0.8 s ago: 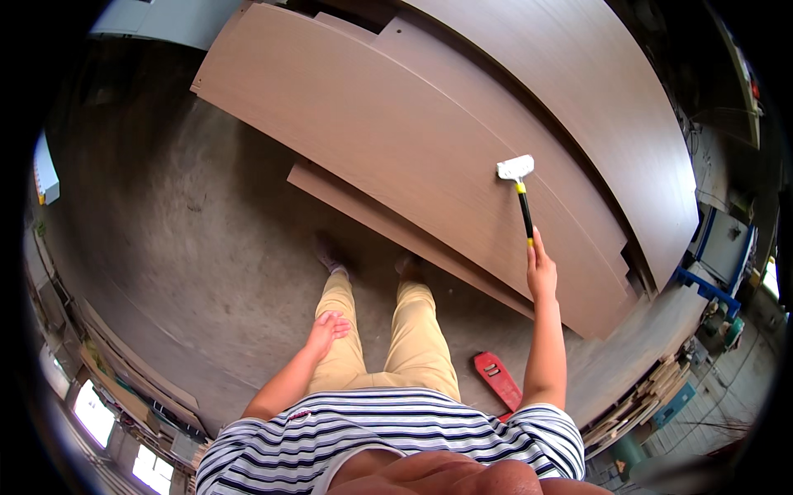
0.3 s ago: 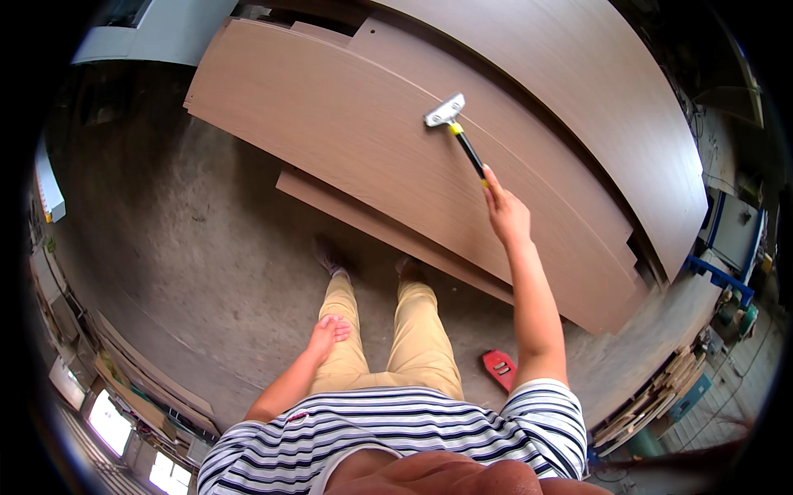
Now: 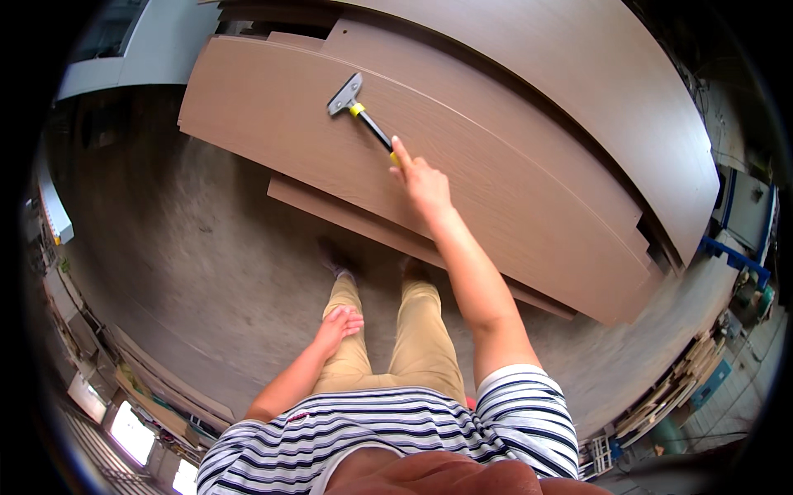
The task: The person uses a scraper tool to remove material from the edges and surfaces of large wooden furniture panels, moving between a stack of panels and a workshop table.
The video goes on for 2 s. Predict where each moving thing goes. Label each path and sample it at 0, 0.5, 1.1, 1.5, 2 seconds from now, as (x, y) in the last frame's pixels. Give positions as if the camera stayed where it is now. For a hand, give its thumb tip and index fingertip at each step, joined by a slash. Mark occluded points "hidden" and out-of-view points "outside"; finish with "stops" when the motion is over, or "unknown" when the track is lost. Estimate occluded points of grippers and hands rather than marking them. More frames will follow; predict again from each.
metal scraper with black and yellow handle: (368, 121) (518, 238) (545, 308) (522, 292) (536, 286)
left hand: (345, 310)/(353, 310) (359, 305)/(366, 309) (353, 292)/(353, 295) (345, 298)/(343, 300) (325, 280)/(326, 283)
right hand: (396, 171)/(397, 142) (492, 265)/(498, 276) (535, 284)/(529, 288) (499, 288)/(488, 291) (521, 275)/(507, 273)

